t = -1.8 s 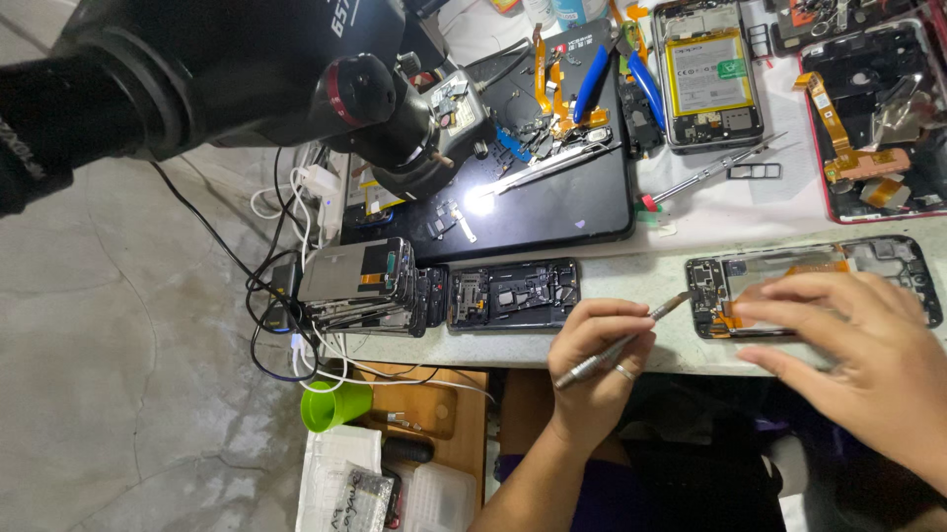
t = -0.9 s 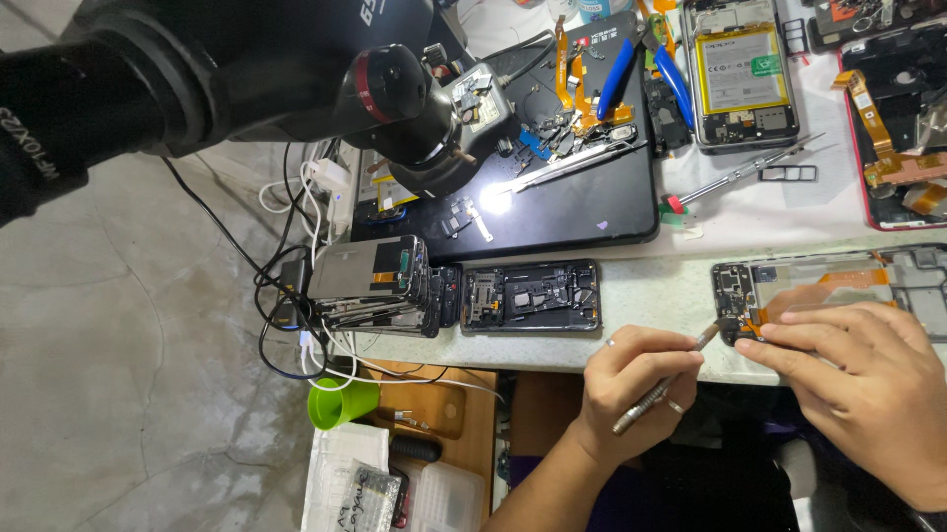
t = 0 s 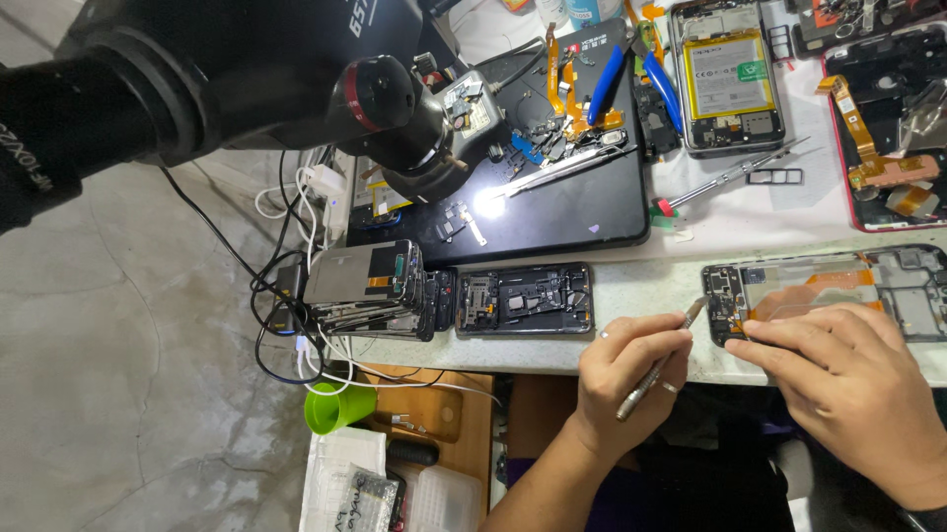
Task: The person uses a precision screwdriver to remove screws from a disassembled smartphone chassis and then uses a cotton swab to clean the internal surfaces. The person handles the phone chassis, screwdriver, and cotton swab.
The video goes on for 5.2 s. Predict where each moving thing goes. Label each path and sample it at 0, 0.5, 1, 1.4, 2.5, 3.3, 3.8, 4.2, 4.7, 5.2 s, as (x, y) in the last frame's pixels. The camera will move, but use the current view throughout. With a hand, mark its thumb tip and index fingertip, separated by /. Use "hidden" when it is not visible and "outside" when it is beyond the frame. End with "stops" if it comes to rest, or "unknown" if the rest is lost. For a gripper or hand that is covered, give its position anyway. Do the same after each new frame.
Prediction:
silver metal precision knife: (660, 361) (689, 374) (695, 371) (694, 372) (667, 344) (684, 383) (704, 390) (705, 393) (703, 394) (712, 403)
left hand: (690, 344)/(683, 335) (719, 356)/(713, 344) (715, 357)/(718, 342) (715, 357)/(718, 342) (683, 339)/(690, 321) (716, 369)/(710, 360) (725, 380)/(725, 365) (723, 383)/(723, 370) (722, 388)/(722, 373) (723, 398)/(728, 383)
right hand: (781, 372)/(738, 337) (777, 370)/(741, 342) (775, 370)/(736, 342) (774, 370)/(735, 340) (765, 363)/(743, 335) (764, 363)/(751, 334) (770, 371)/(749, 338) (771, 371)/(747, 338) (763, 368)/(748, 337) (762, 369)/(746, 338)

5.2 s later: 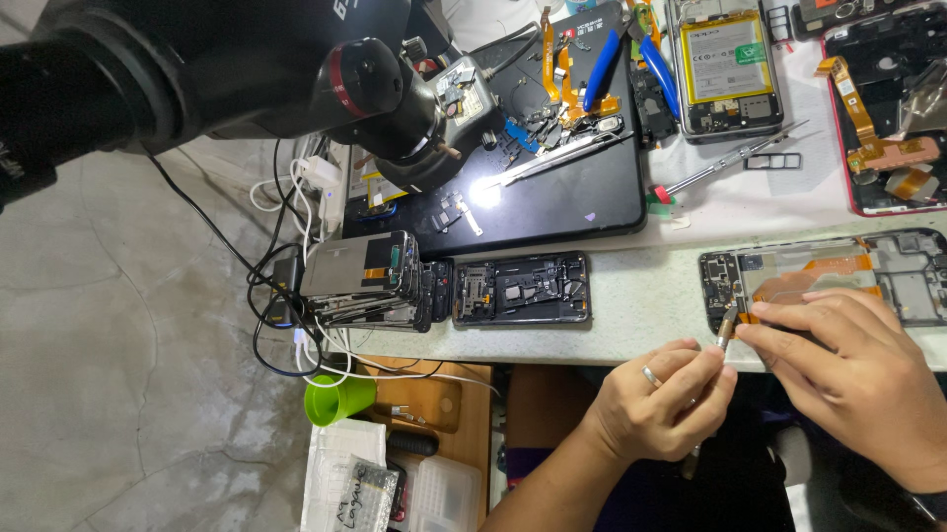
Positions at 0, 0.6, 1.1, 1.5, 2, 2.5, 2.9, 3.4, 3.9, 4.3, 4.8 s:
silver metal precision knife: (712, 390) (711, 390) (711, 388) (708, 385) (673, 384) (667, 380) (667, 380) (673, 385) (630, 344) (629, 346) (687, 387)
left hand: (723, 385)/(728, 370) (723, 379)/(726, 369) (723, 376)/(727, 369) (718, 371)/(724, 364) (694, 360)/(691, 360) (689, 352)/(686, 355) (689, 355)/(686, 355) (695, 361)/(693, 361) (661, 343)/(649, 328) (663, 343)/(626, 317) (708, 379)/(702, 372)

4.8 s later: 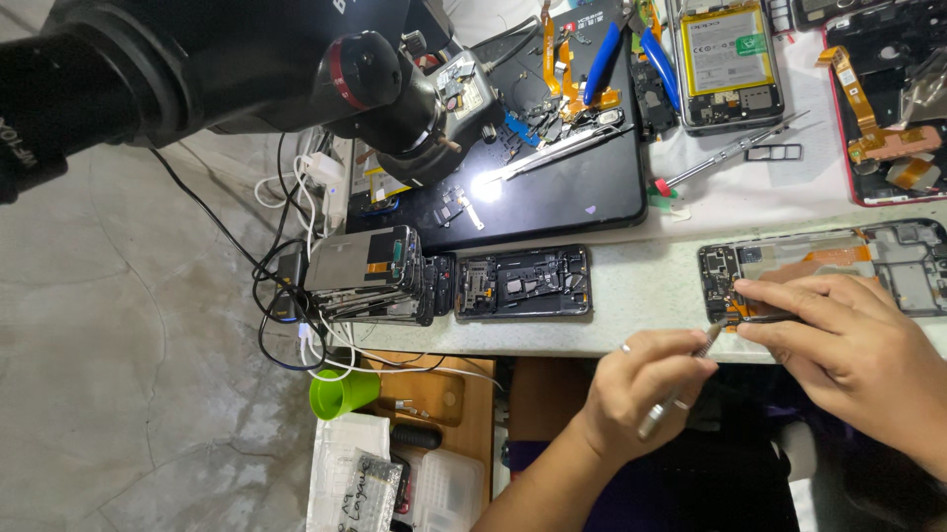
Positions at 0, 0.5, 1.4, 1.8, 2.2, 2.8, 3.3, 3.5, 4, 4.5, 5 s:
silver metal precision knife: (685, 377) (707, 399) (706, 403) (700, 393) (705, 398) (717, 401) (690, 390) (701, 402) stops
left hand: (706, 370)/(700, 362) (726, 382)/(717, 379) (722, 386)/(718, 387) (716, 387)/(718, 375) (722, 389)/(725, 376) (730, 380)/(724, 392) (710, 377)/(707, 373) (719, 392)/(720, 386) stops
right hand: (779, 350)/(747, 325) (779, 352)/(747, 327) (785, 353)/(748, 326) (780, 352)/(749, 328) (781, 352)/(749, 326) (785, 352)/(750, 327) (780, 349)/(755, 326) (778, 329)/(771, 309) (788, 322)/(772, 300) (767, 326)/(770, 301) (832, 300)/(826, 295)

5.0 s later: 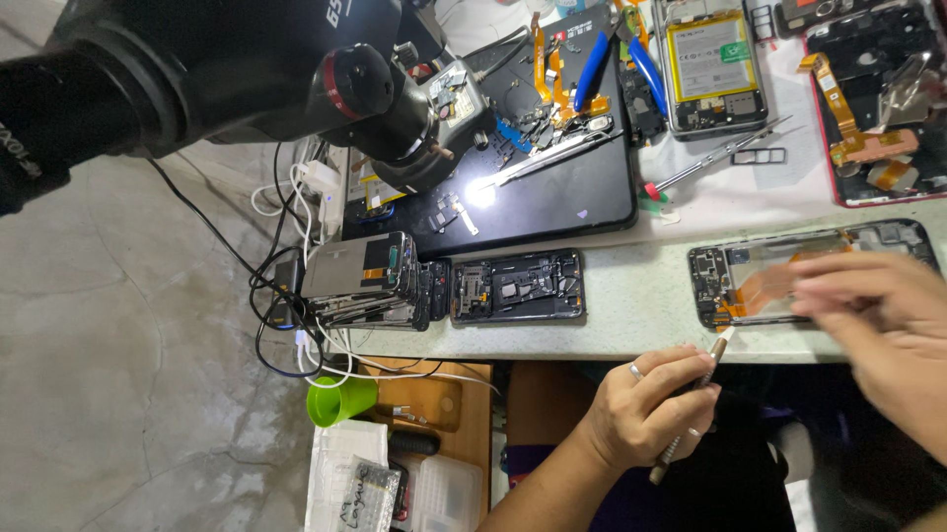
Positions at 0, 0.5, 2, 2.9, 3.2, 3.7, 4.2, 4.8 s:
silver metal precision knife: (692, 403) (693, 405) (661, 351) (635, 344) stops
left hand: (709, 392)/(709, 388) (713, 386)/(705, 392) (680, 336)/(686, 322) (662, 329)/(652, 323) (658, 340)/(656, 336) stops
right hand: (818, 298)/(812, 294) (888, 261)/(883, 256) (825, 300)/(828, 282) (765, 352)/(731, 324) (751, 341)/(729, 312) (750, 340)/(728, 310) (752, 341)/(729, 311) (753, 333)/(755, 286)

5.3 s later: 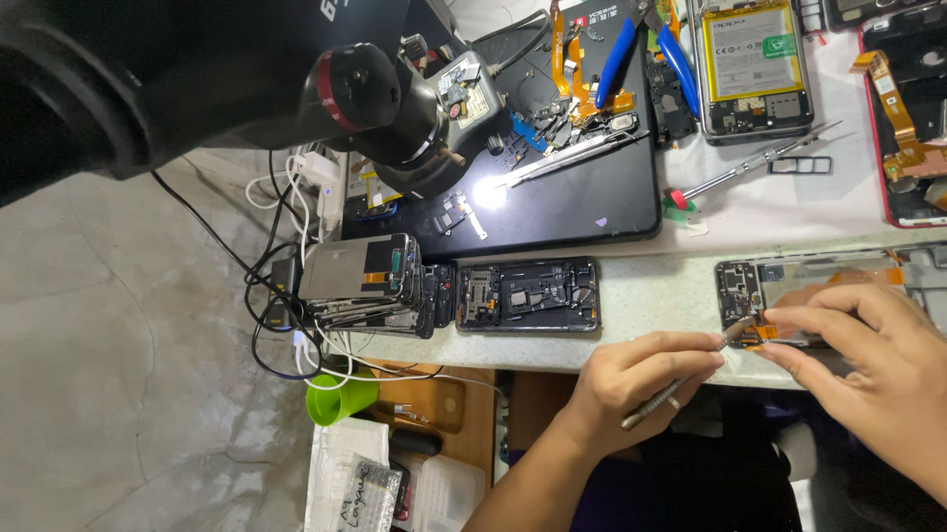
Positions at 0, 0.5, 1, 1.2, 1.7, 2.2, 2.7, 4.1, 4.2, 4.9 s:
silver metal precision knife: (685, 374) (683, 368) (681, 368) (682, 364) (682, 369) (632, 344) (635, 341) (685, 323) stops
left hand: (709, 371)/(715, 361) (715, 361)/(712, 344) (715, 359)/(712, 343) (714, 359)/(710, 343) (716, 362)/(709, 349) (657, 346)/(656, 332) (664, 342)/(660, 331) (671, 337)/(688, 319) stops
right hand: (774, 353)/(780, 308) (771, 356)/(760, 315) (771, 357)/(782, 315) (774, 356)/(782, 314) (775, 358)/(783, 317) (769, 353)/(755, 297) (772, 329)/(772, 308) (776, 337)/(763, 315) (779, 340)/(762, 317) (773, 346)/(762, 337)

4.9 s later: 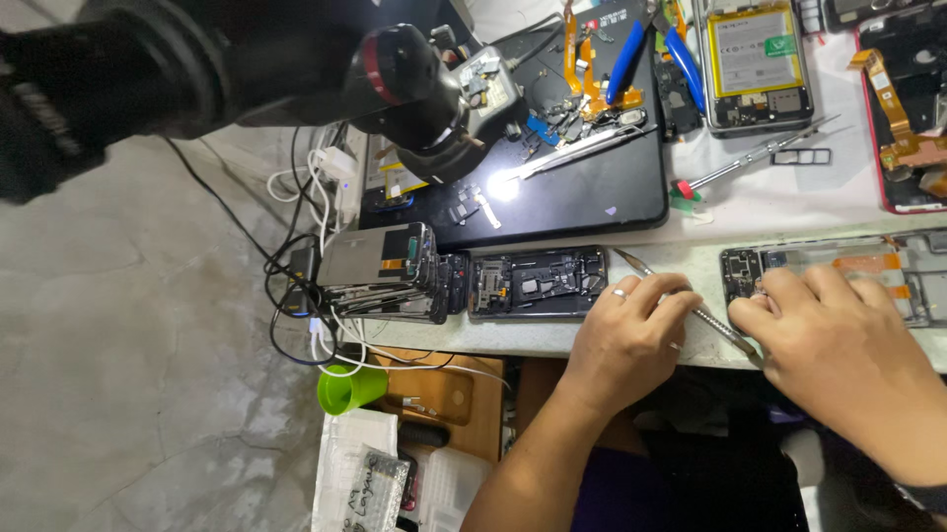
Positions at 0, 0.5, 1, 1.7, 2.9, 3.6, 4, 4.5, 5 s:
left hand: (676, 319)/(696, 300) (659, 323)/(701, 300) (659, 325)/(703, 296) (661, 324)/(707, 297) (718, 328)/(762, 292) (739, 331)/(758, 296) (718, 325)/(755, 299) (699, 329)/(723, 328) (704, 338)/(727, 329)
right hand: (774, 329)/(764, 320) (783, 311)/(768, 293) (759, 305)/(767, 295) (743, 325)/(766, 312) (789, 338)/(778, 302) (790, 334)/(792, 303) (790, 332)/(792, 300) (779, 334)/(784, 308) (777, 323)/(785, 306)

